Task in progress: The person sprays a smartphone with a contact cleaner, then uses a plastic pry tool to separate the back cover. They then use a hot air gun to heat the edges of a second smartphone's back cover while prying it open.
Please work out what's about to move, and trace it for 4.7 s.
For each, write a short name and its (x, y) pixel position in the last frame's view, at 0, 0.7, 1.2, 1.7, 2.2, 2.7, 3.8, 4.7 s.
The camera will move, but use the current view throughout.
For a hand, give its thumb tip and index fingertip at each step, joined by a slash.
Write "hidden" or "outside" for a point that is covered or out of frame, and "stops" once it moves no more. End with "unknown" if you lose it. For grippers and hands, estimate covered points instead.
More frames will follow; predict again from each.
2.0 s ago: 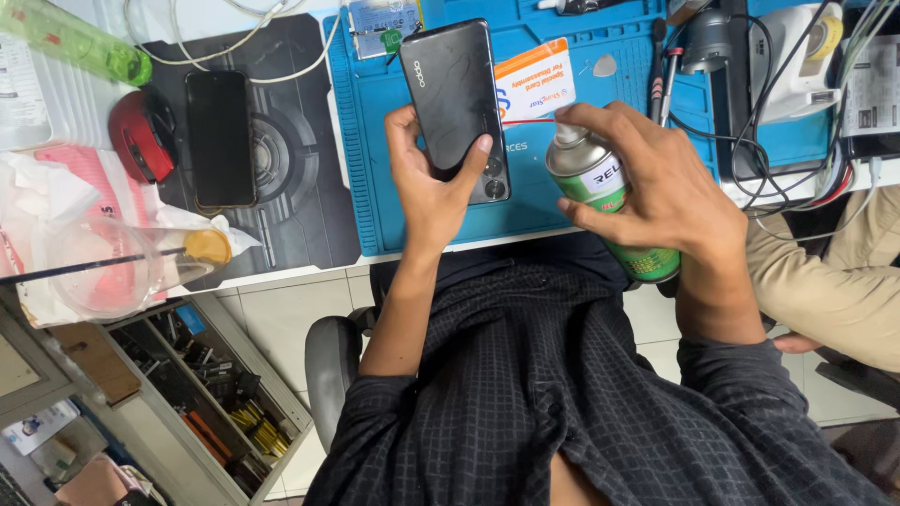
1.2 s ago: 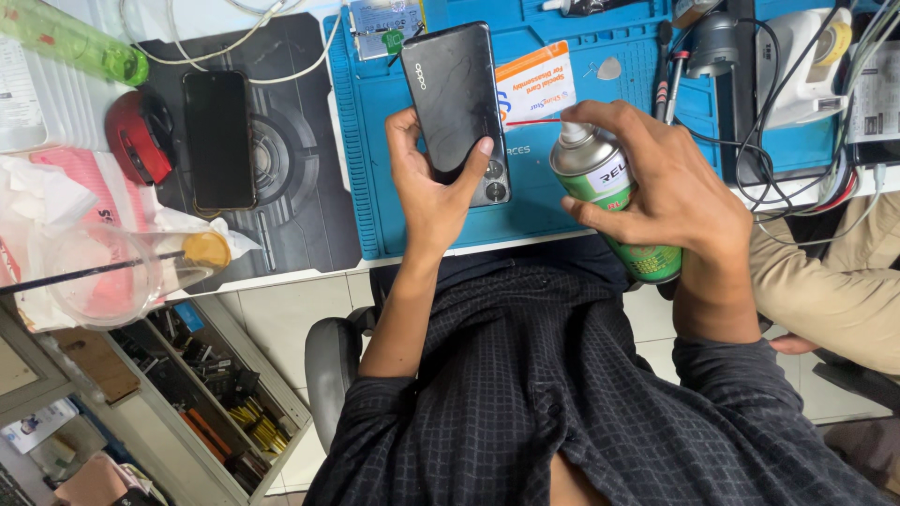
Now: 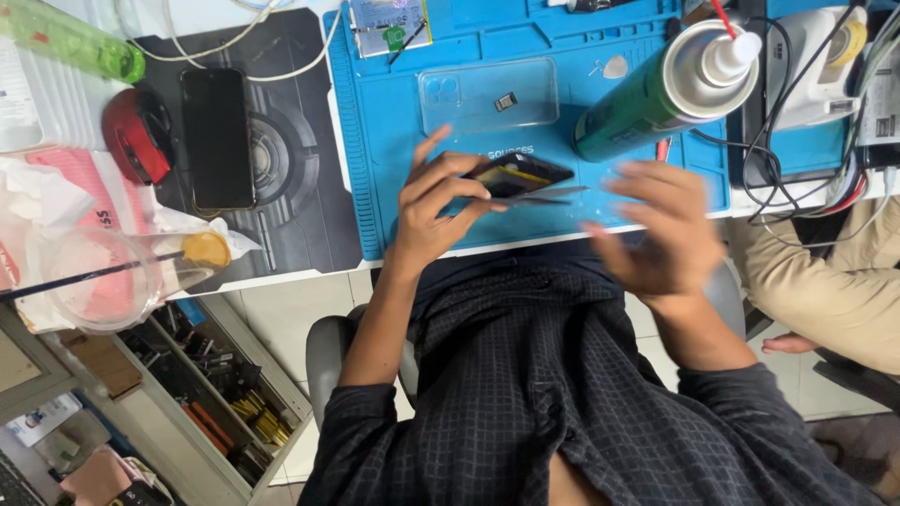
smartphone body with yellow-edged battery: (517, 174) (504, 203) (500, 199) (497, 204) (489, 211) (489, 210) (477, 181) (468, 186)
dark Oppo phone back cover: (523, 201) (516, 232) (505, 230) (502, 234) (490, 240) (491, 241) (475, 224) (464, 232)
white and orange plastic pry card: hidden hidden (533, 210) (530, 213) (525, 223) hidden (518, 194) (495, 202)
left hand: (514, 201)/(489, 188) (477, 224)/(480, 211) (464, 222)/(476, 214) (461, 227)/(475, 219) (450, 229)/(467, 223) (468, 235)/(471, 218) (459, 211)/(478, 191) (480, 215)/(478, 194)
right hand: (583, 223)/(634, 202) (535, 224)/(529, 198) (515, 220)/(522, 198) (515, 217)/(513, 201) (516, 219)/(510, 198) (514, 223)/(507, 201) (516, 199)/(508, 188) (504, 206)/(495, 197)

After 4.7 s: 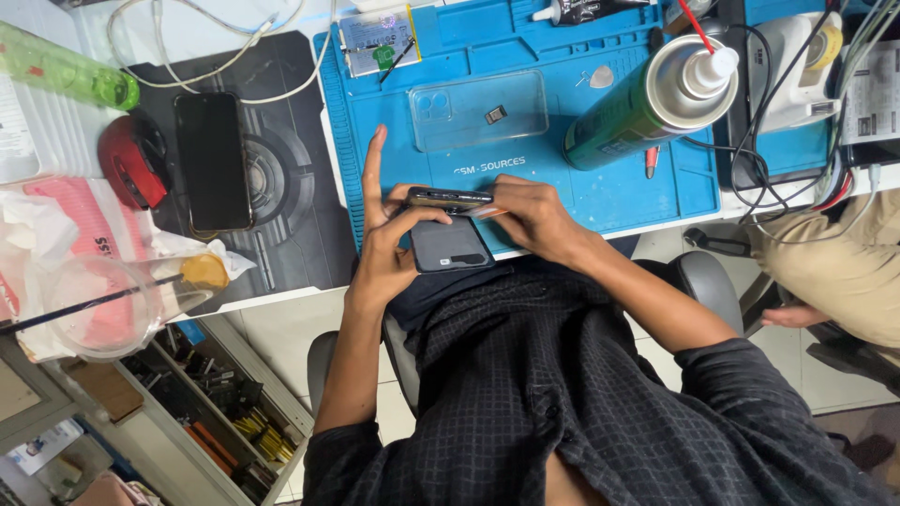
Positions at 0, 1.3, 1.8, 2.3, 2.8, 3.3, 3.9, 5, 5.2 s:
smartphone body with yellow-edged battery: (450, 198) (430, 199) (431, 197) (432, 200) (432, 202) (430, 199) (429, 203) (422, 163) (426, 153)
dark Oppo phone back cover: (449, 243) (433, 236) (433, 234) (433, 234) (432, 237) (431, 234) (429, 235) (423, 187) (414, 161)
white and orange plastic pry card: (481, 211) (486, 217) (490, 219) (485, 220) (485, 221) (484, 224) (486, 220) (499, 203) (506, 196)
left hand: (464, 226)/(460, 206) (457, 217)/(459, 209) (458, 215)/(460, 209) (461, 219)/(462, 212) (459, 221)/(463, 216) (460, 222)/(462, 215) (457, 225)/(465, 211) (446, 201)/(436, 193) (443, 180)/(433, 191)
right hand: (490, 215)/(480, 206) (477, 222)/(486, 216) (487, 225)/(482, 212) (481, 226)/(475, 210) (483, 225)/(481, 215) (483, 228)/(480, 215) (485, 224)/(486, 217) (546, 219)/(625, 183) (592, 125)/(792, 86)

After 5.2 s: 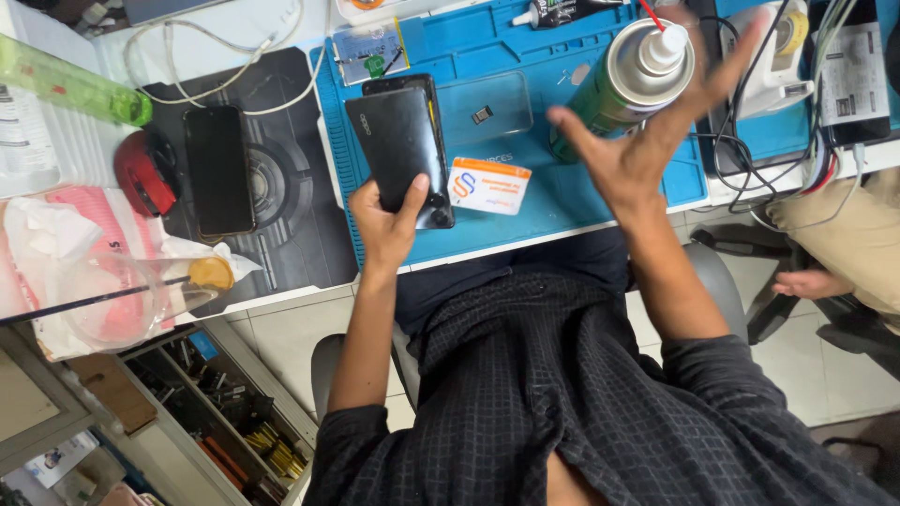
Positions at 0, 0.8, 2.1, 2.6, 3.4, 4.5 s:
green contact cleaner spray can: (613, 96) (575, 207) (605, 103) (616, 99) stops
smartphone body with yellow-edged battery: (409, 148) (402, 97) (409, 103) (436, 140) (459, 192) (451, 193)
dark Oppo phone back cover: (398, 156) (395, 98) (399, 109) (435, 174) (455, 231) (439, 228)
white and orange plastic pry card: (488, 186) (497, 117) (507, 133) (514, 176) (483, 221) (489, 223)
left hand: (426, 172)/(418, 184) (431, 111)/(428, 127) (437, 121)/(432, 129) (476, 181)/(459, 165) (468, 235)/(465, 217) (469, 230)/(462, 219)
right hand: (564, 112)/(738, 57) (531, 214)/(524, 126) (556, 125)/(674, 10) (563, 148)/(713, 47) (499, 229)/(501, 218) (490, 232)/(488, 226)

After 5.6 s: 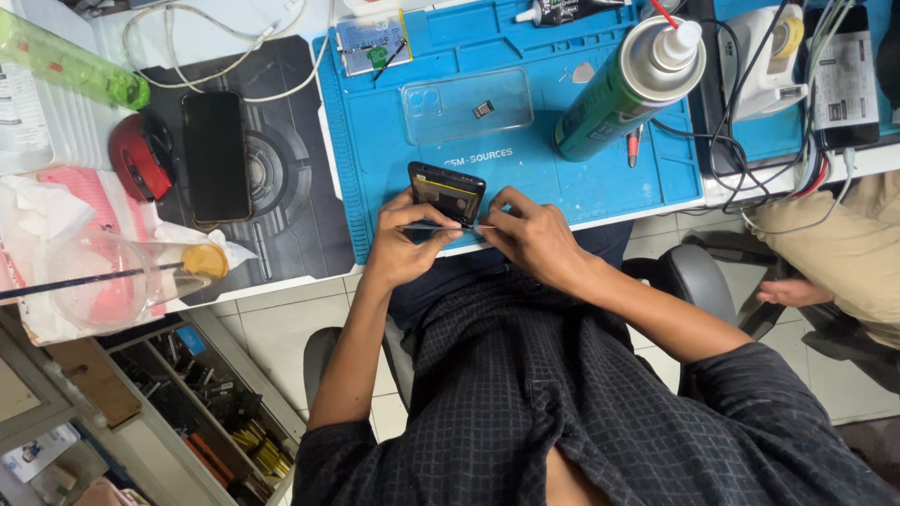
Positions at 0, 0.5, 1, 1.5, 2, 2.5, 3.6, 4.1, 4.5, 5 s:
smartphone body with yellow-edged battery: (446, 194) (445, 196) (440, 196) (441, 189) (473, 140) (495, 159) (514, 172) (508, 183) (497, 186) (491, 190)
dark Oppo phone back cover: (426, 229) (427, 229) (426, 235) (416, 233) (438, 186) (433, 240) (353, 256) (310, 223) (383, 192) (376, 194)
white and orange plastic pry card: (482, 228) (478, 229) (483, 226) (488, 223) (534, 143) (575, 185) (584, 210) (581, 218) (566, 215) (610, 201)
left hand: (470, 230)/(463, 220) (462, 233)/(455, 224) (444, 243)/(451, 228) (449, 238)/(449, 226) (469, 206)/(455, 192) (438, 232)/(455, 221) (393, 251)/(401, 238) (340, 205)/(332, 187) (355, 190)/(392, 164) (414, 172)/(415, 125)
right hand: (484, 233)/(492, 226) (484, 232)/(495, 229) (480, 232)/(491, 225) (480, 237)/(479, 211) (520, 139)/(504, 110) (577, 164)/(562, 149) (593, 183)/(567, 181) (589, 196)/(567, 191) (565, 191)/(547, 196) (597, 185)/(586, 195)

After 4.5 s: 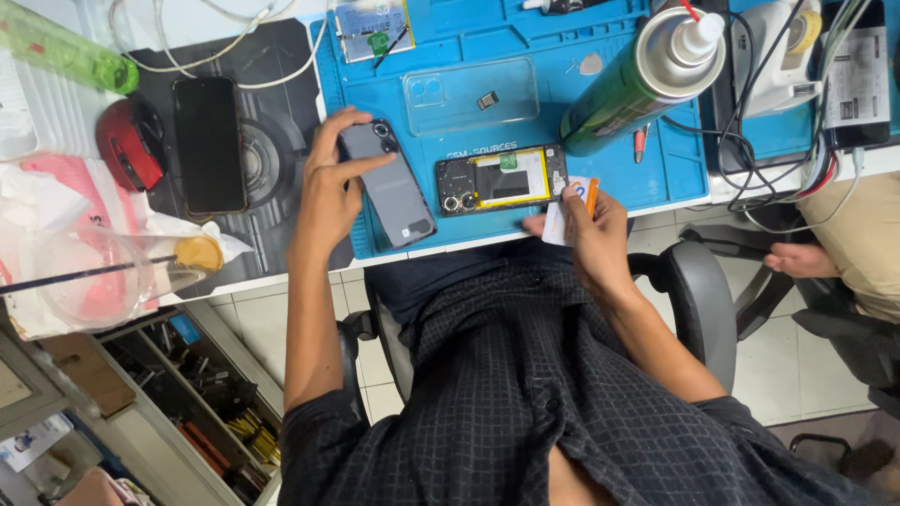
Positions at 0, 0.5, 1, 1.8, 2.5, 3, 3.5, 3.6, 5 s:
green contact cleaner spray can: (630, 90) (630, 90) (630, 90) (639, 105) hidden hidden outside outside outside
dark Oppo phone back cover: (387, 183) (381, 185) (381, 185) (381, 185) (381, 185) (381, 185) (381, 185) (381, 185) (348, 153)
white and orange plastic pry card: (570, 211) (613, 199) (465, 129) (385, 92) (393, 130) (403, 116) stops
left hand: (358, 180)/(397, 155) (419, 164)/(423, 116) (457, 131)/(454, 122) (374, 87)/(359, 42) (371, 103)/(358, 86) (312, 57)/(253, 11) (316, 59)/(263, 21) (316, 60)/(265, 25) (323, 101)/(322, 87)
right hand: (571, 187)/(552, 191) (605, 181)/(592, 191) (582, 162)/(609, 137) (595, 148)/(712, 38) unknown

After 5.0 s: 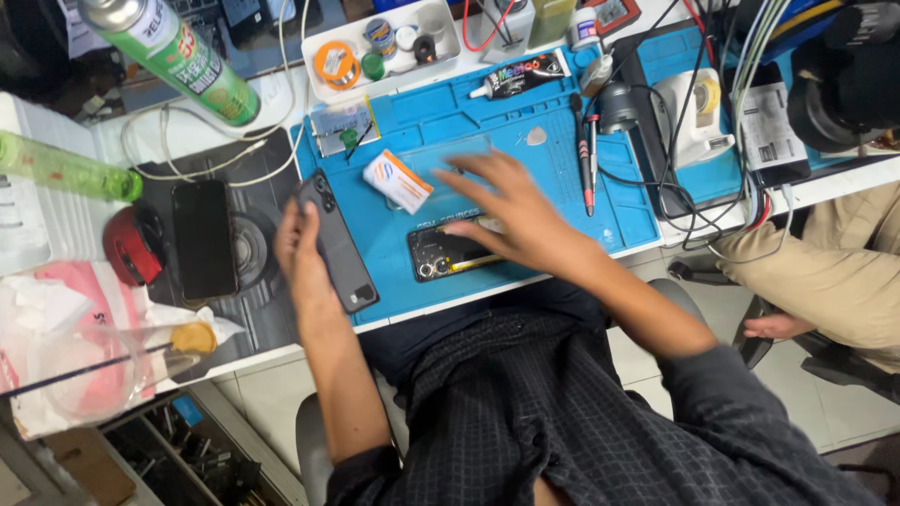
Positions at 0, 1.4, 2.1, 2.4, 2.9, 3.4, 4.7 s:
dark Oppo phone back cover: (336, 242) (340, 249) (380, 229) (414, 211) (418, 200) (358, 172) (373, 162)
blue rotary tool with metal tip: hidden hidden hidden hidden (584, 285) (495, 321) (500, 300)
left hand: (312, 200)/(310, 187) (311, 196)/(316, 186) (342, 184)/(355, 164) (400, 203)/(391, 159) (380, 192)/(415, 155) (286, 210)/(371, 128) (302, 197)/(391, 128)
right hand: (467, 238)/(453, 184) (653, 95)/(678, 49) (664, 185)/(706, 139) (680, 241)/(739, 201) (564, 306)/(583, 249) (487, 333)/(483, 276) (492, 314)/(500, 244)

